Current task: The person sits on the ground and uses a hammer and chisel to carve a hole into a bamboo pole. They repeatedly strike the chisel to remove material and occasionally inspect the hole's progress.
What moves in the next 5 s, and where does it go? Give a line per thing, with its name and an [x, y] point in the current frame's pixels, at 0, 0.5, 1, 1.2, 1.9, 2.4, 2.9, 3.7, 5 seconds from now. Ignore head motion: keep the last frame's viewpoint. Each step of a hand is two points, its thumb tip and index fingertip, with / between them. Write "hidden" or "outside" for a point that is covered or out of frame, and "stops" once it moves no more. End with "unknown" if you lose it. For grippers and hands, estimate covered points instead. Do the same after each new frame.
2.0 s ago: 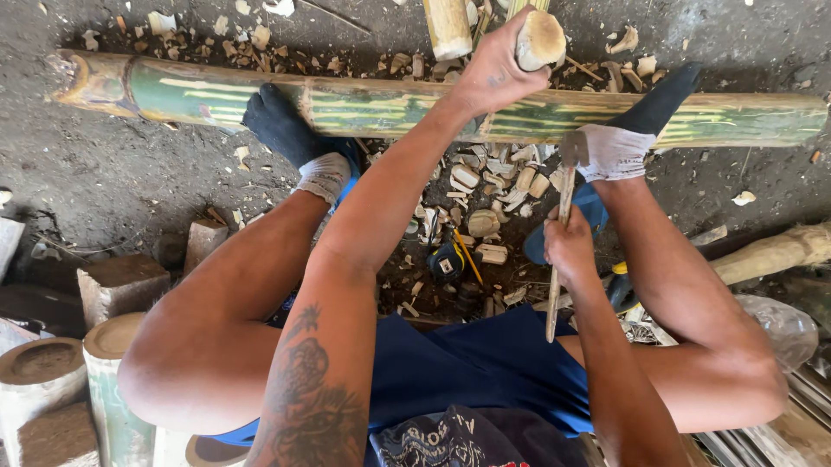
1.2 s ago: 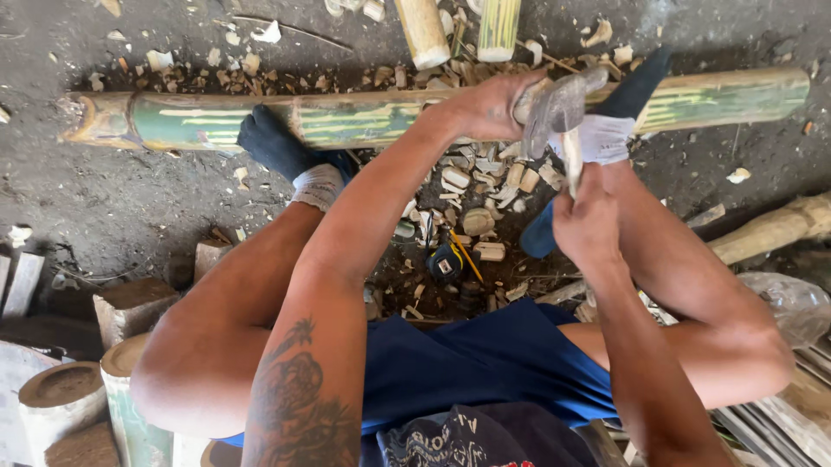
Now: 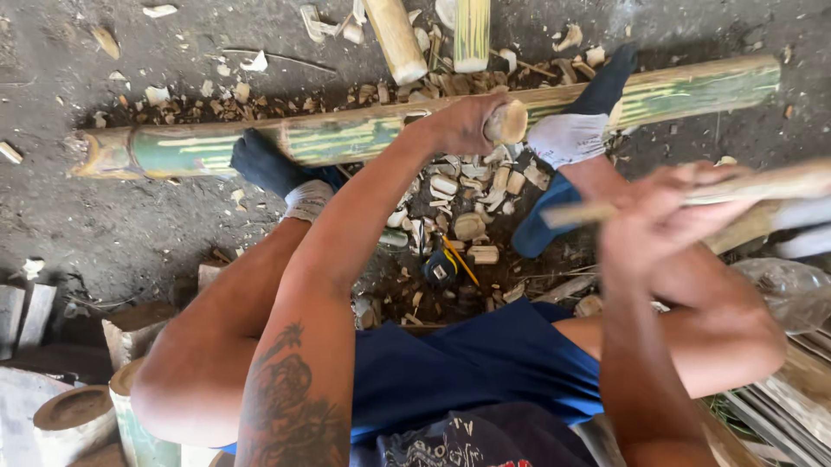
wooden-handled chisel: [496, 125] [491, 128] [491, 168] [400, 74] [350, 118] [346, 118] [372, 118] [373, 123] [415, 19]
claw hammer with wooden handle: [727, 192] [531, 165] [574, 186] [571, 184] [533, 164] [492, 105] [389, 107] [396, 122] outside
left hand: [486, 154]/[511, 98] [482, 154]/[501, 119] [495, 154]/[497, 105] [418, 78]/[388, 47] [370, 104]/[349, 96] [368, 106]/[350, 95] [400, 105]/[384, 96] [398, 107]/[393, 102] [432, 30]/outside
right hand: [582, 176]/[609, 164] [522, 192]/[541, 176] [553, 199]/[559, 197] [553, 202]/[557, 195] [520, 191]/[524, 185] [488, 148]/[489, 141] [426, 127]/[418, 98] [427, 126]/[421, 107] [537, 13]/outside

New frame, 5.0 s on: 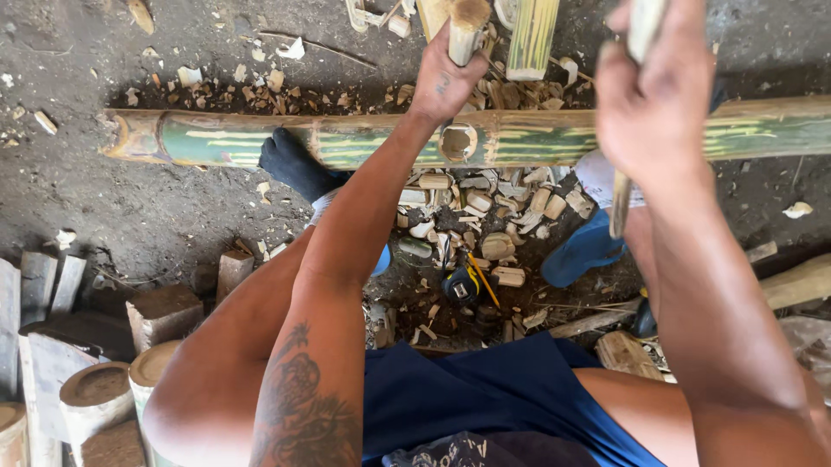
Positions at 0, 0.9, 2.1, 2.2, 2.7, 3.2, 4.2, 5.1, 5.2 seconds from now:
wooden-handled chisel: [464, 47] [465, 55] [483, 76] [482, 73] [459, 100] [465, 93] [486, 85] [457, 102] [454, 106]
claw hammer with wooden handle: [643, 36] [675, 122] [643, 92] [611, 78] [515, 107] [510, 112] [563, 130] [594, 91] [494, 120]
left hand: [481, 60]/[483, 27] [479, 73]/[479, 44] [497, 88]/[495, 36] [498, 88]/[494, 35] [481, 98]/[477, 48] [481, 103]/[485, 63] [516, 108]/[511, 55] [480, 112]/[469, 77] [482, 117]/[468, 74]
right hand: [607, 68]/[613, 51] [623, 41]/outside [614, 125]/[617, 119] [586, 118]/[593, 99] [543, 132]/[554, 99] [535, 118]/[552, 88] [559, 159]/[562, 148] [559, 132]/[585, 91] [515, 149]/[527, 117]

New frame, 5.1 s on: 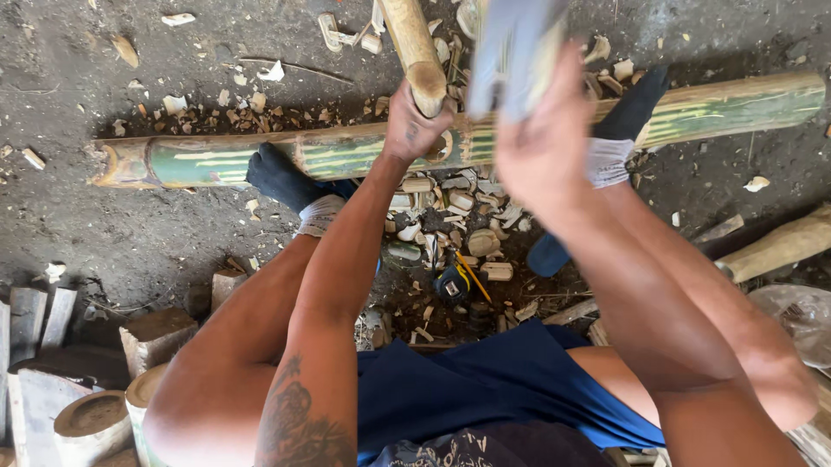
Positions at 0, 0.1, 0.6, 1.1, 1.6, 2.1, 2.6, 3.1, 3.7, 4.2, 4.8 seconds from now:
wooden-handled chisel: [428, 99] [426, 103] [427, 128] [434, 103] [393, 107] [410, 132] [405, 124] [417, 161] [411, 52] [425, 53] [426, 63]
claw hammer with wooden handle: [539, 65] [459, 107] [457, 138] [509, 122] [470, 118] [449, 135] [439, 124] [453, 175] [521, 121] [541, 84] [516, 15]
left hand: [450, 106]/[437, 75] [453, 111]/[436, 72] [460, 125]/[446, 110] [468, 108]/[449, 77] [433, 103]/[414, 84] [442, 118]/[422, 97] [439, 128]/[430, 118] [443, 147]/[416, 120] [436, 42]/[407, 14] [447, 50]/[433, 20] [448, 62]/[430, 37]
right hand: [514, 107]/[530, 66] [481, 132]/[489, 101] [476, 164]/[485, 139] [515, 160]/[522, 138] [497, 149]/[499, 128] [480, 149]/[479, 122] [468, 152]/[469, 125] [474, 186]/[477, 153] [522, 149]/[520, 141] [538, 108]/[536, 101] [527, 56]/[522, 17]

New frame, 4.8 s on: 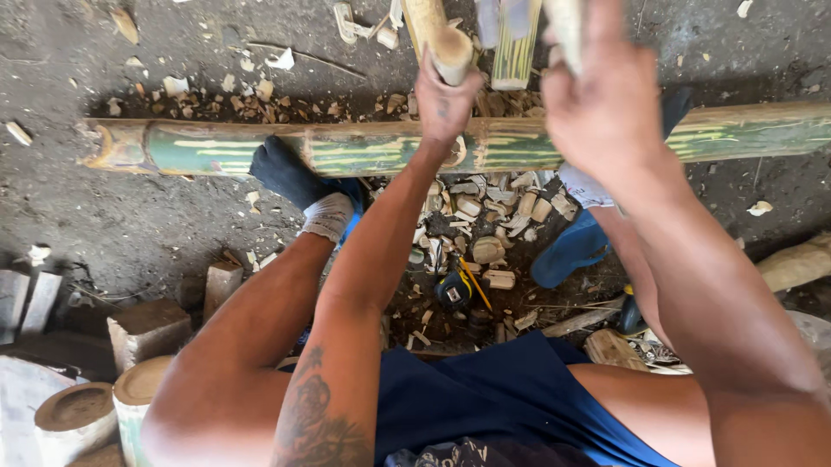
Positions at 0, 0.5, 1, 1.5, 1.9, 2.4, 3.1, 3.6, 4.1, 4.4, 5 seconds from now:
wooden-handled chisel: [451, 69] [468, 79] [470, 77] [465, 107] [436, 99] [461, 117] [470, 111] [468, 115] [453, 106] [439, 107] [470, 120]
claw hammer with wooden handle: [564, 31] [551, 33] [566, 25] [564, 128] [577, 107] [505, 122] [614, 59] [581, 79] [541, 148] [550, 147] [535, 125]
left hand: [473, 70]/[457, 42] [492, 81]/[471, 56] [496, 97]/[478, 70] [476, 115]/[460, 76] [462, 86]/[450, 68] [497, 111]/[488, 91] [492, 112]/[486, 87] [498, 122]/[486, 95] [472, 103]/[436, 81] [474, 100]/[455, 78] [509, 131]/[496, 92]
right hand: [569, 73]/[570, 34] [547, 82]/[558, 43] [541, 115]/[556, 61] [566, 159]/[574, 145] [579, 143]/[582, 131] [543, 138]/[548, 112] [589, 111]/[599, 78] [563, 124]/[574, 87] [547, 182]/[559, 162] [559, 182]/[567, 164] [551, 165]/[566, 142]

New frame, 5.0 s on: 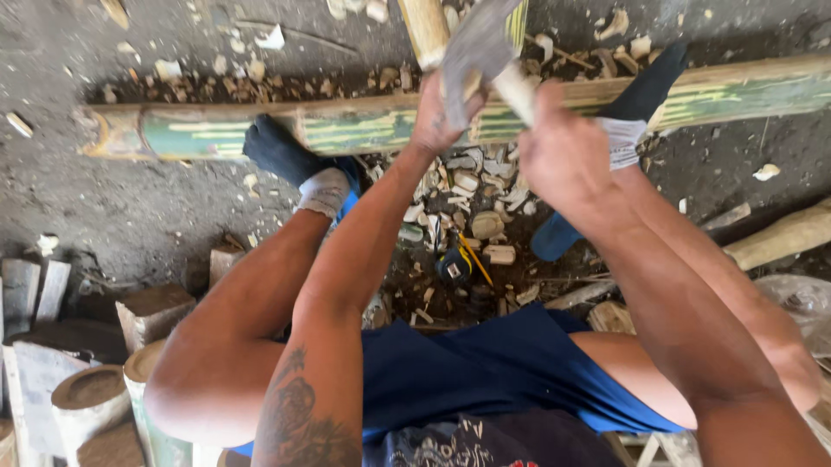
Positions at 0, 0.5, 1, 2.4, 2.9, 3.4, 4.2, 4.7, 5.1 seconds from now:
wooden-handled chisel: [454, 93] [464, 98] [454, 101] [436, 102] [402, 88] [391, 94] [422, 105] [423, 105] [437, 118]
claw hammer with wooden handle: [515, 91] [507, 104] [497, 77] [532, 126] [517, 121] [490, 90] [461, 96] [486, 112] [479, 127]
left hand: [494, 102]/[479, 63] [487, 100]/[483, 80] [481, 108]/[473, 88] [464, 98]/[430, 74] [426, 72]/[407, 61] [412, 80]/[394, 75] [449, 103]/[426, 86] [455, 106]/[434, 87] [451, 109]/[454, 95]
right hand: [534, 131]/[547, 106] [535, 133]/[544, 107] [535, 124]/[539, 93] [533, 157]/[540, 143] [521, 147]/[523, 138] [500, 123]/[502, 106] [496, 122]/[493, 85] [516, 139]/[520, 114] [507, 136]/[513, 118]

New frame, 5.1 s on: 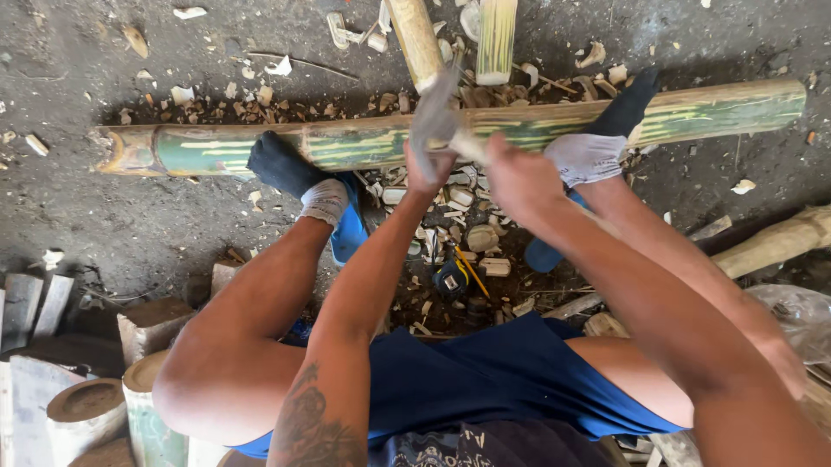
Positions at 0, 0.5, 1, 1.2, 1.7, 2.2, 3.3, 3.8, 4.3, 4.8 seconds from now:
wooden-handled chisel: [431, 143] [431, 146] [410, 109] [429, 104] [418, 100] hidden [470, 160] [456, 201] [451, 193] [439, 190]
claw hammer with wooden handle: [470, 148] [507, 134] [532, 129] [539, 112] [466, 79] [498, 69] [545, 189] [522, 229] [491, 230] [488, 234]
left hand: [444, 134]/[447, 122] [443, 138]/[445, 131] [442, 107]/[416, 92] [457, 100]/[430, 82] [443, 101]/[429, 86] [447, 120]/[438, 105] [489, 176]/[491, 148] [450, 234]/[480, 203] [455, 227]/[473, 193] [452, 218]/[457, 179]
right hand: [496, 156]/[500, 139] [507, 159]/[516, 133] [529, 154]/[540, 134] [531, 133]/[545, 109] [495, 120]/[500, 96] [511, 121]/[516, 95] [532, 197]/[546, 192] [508, 238]/[516, 224] [491, 243]/[499, 241] [487, 243]/[492, 235]

